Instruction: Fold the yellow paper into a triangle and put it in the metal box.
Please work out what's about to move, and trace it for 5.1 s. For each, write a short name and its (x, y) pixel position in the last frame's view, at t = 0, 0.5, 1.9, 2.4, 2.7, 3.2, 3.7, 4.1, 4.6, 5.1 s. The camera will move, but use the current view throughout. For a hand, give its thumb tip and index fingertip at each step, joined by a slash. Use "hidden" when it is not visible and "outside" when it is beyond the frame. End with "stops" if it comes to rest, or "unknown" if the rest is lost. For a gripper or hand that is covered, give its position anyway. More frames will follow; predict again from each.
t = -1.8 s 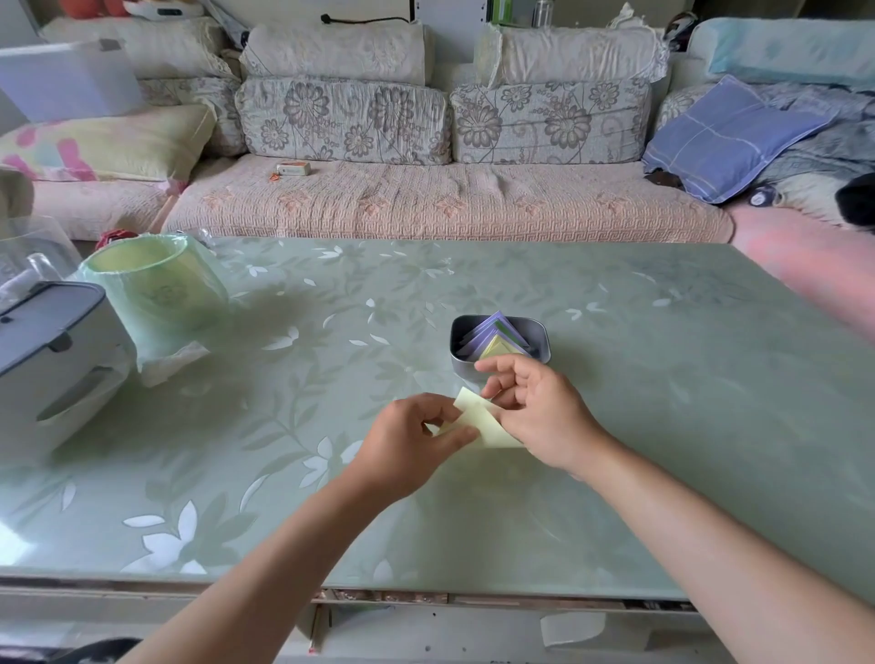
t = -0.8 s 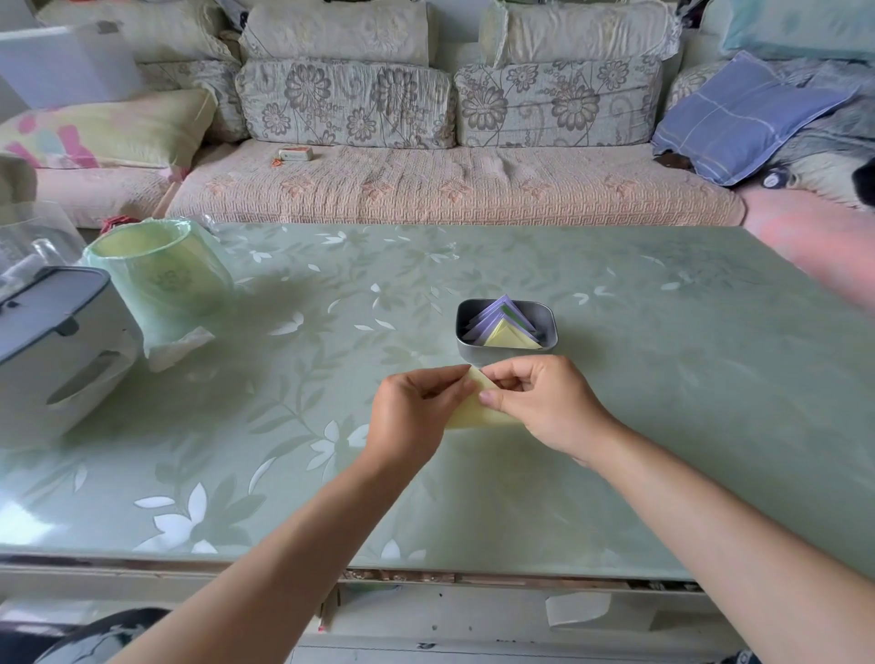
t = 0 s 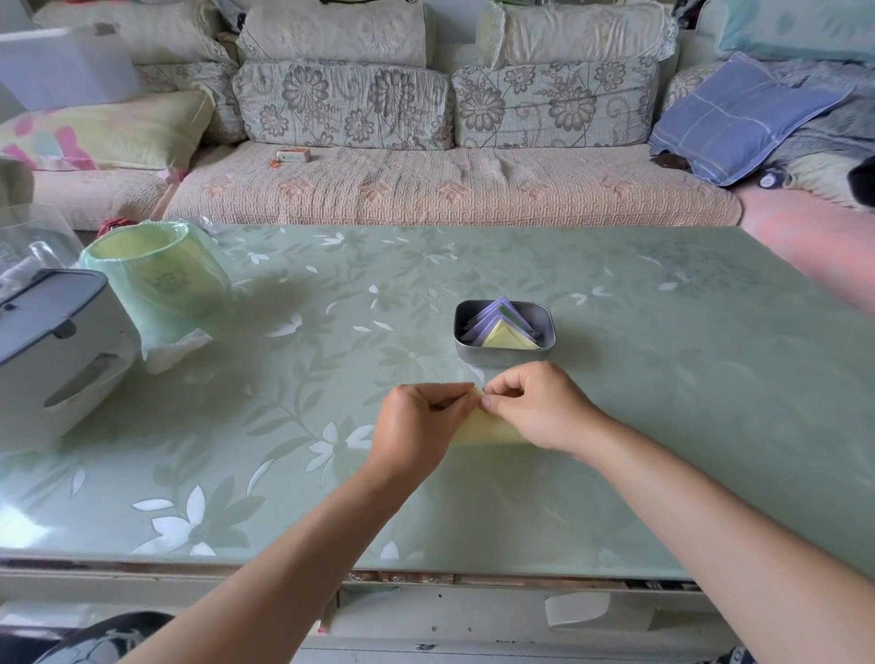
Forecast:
yellow paper: (480, 423) (476, 431) (476, 428) (471, 436) (471, 435) (488, 432) (496, 433) (497, 432) (489, 431) (477, 387)
left hand: (473, 394)/(482, 394) (472, 442)/(481, 430) (486, 485)/(487, 452) (436, 468)/(421, 472) (436, 457)/(419, 456) (490, 480)/(483, 460) (487, 448)/(485, 433) (490, 440)/(485, 430) (497, 443)/(493, 405) (467, 381)/(480, 386)
right hand: (480, 397)/(486, 411) (487, 403)/(489, 419) (502, 469)/(504, 474) (508, 466)/(500, 473) (506, 467)/(496, 465) (531, 465)/(522, 467) (551, 451)/(554, 458) (518, 453)/(510, 428) (503, 420)/(498, 371) (518, 413)/(488, 373)

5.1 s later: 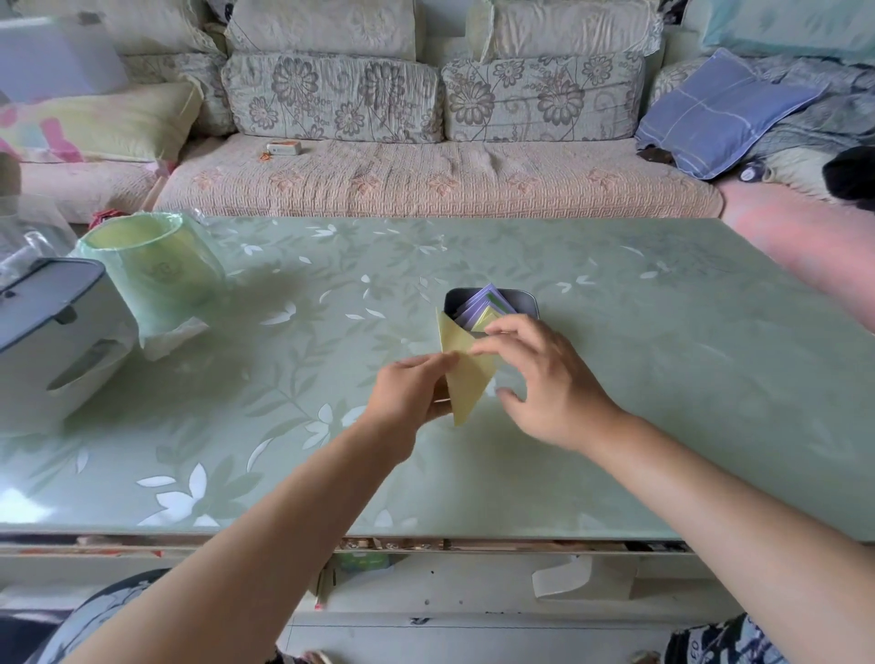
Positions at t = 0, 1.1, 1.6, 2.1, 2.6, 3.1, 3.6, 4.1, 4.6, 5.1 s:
yellow paper: (465, 367) (470, 370) (483, 381) (489, 415) (494, 417) (497, 409) (498, 409) (496, 409) stops
left hand: (455, 361)/(467, 366) (468, 357)/(467, 379) (462, 373)/(469, 358) (461, 402)/(468, 404) (460, 416)/(483, 423) (473, 444)/(497, 426) (510, 453)/(505, 415) (516, 451)/(512, 409) (508, 445)/(496, 437) (495, 422)/(494, 397)
right hand: (503, 391)/(475, 353) (479, 361)/(479, 361) (485, 371)/(490, 377) (482, 404)/(492, 409) (478, 411)/(487, 403) (495, 419)/(498, 398) (512, 397)/(512, 391) (503, 402)/(514, 389) (505, 401)/(509, 392) (507, 415)/(489, 399)

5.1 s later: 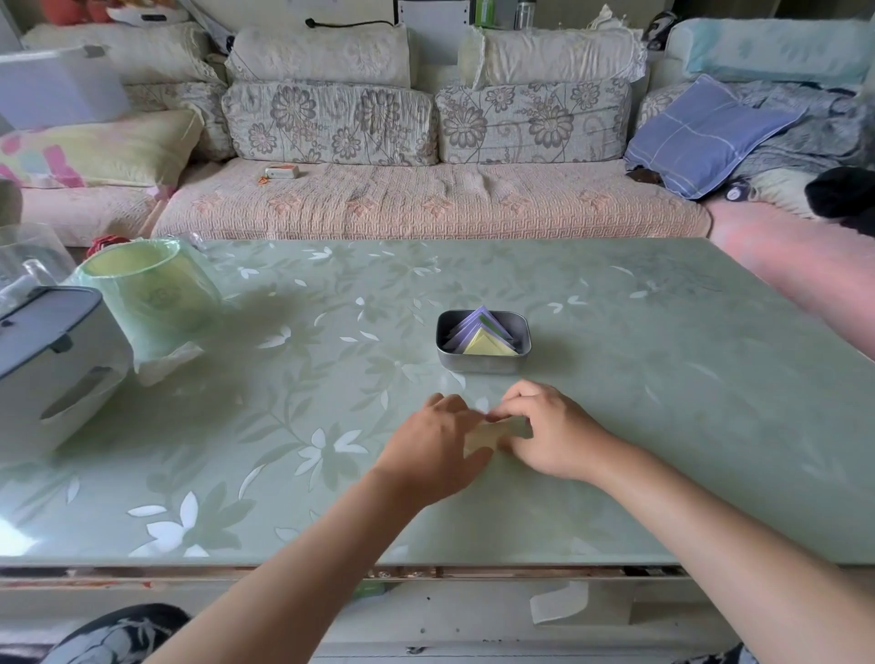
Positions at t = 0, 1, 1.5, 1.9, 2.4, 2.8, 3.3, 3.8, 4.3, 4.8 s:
yellow paper: (483, 435) (472, 427) (469, 422) (464, 413) (465, 421) (475, 388) (487, 396) (495, 320) (481, 345) (470, 343)
left hand: (487, 446)/(486, 420) (479, 408)/(480, 414) (464, 405)/(468, 413) (448, 400)/(457, 409) (454, 403)/(458, 413) (461, 385)/(472, 385) (460, 390)/(469, 407) (458, 361)/(436, 312) (474, 370)/(437, 311) (473, 367)/(443, 311)
right hand: (499, 438)/(482, 422) (485, 406)/(487, 412) (500, 408)/(505, 408) (513, 393)/(518, 390) (487, 403)/(491, 412) (494, 385)/(500, 395) (487, 377)/(488, 385) (510, 310)/(504, 301) (479, 348)/(481, 344) (480, 344)/(490, 336)

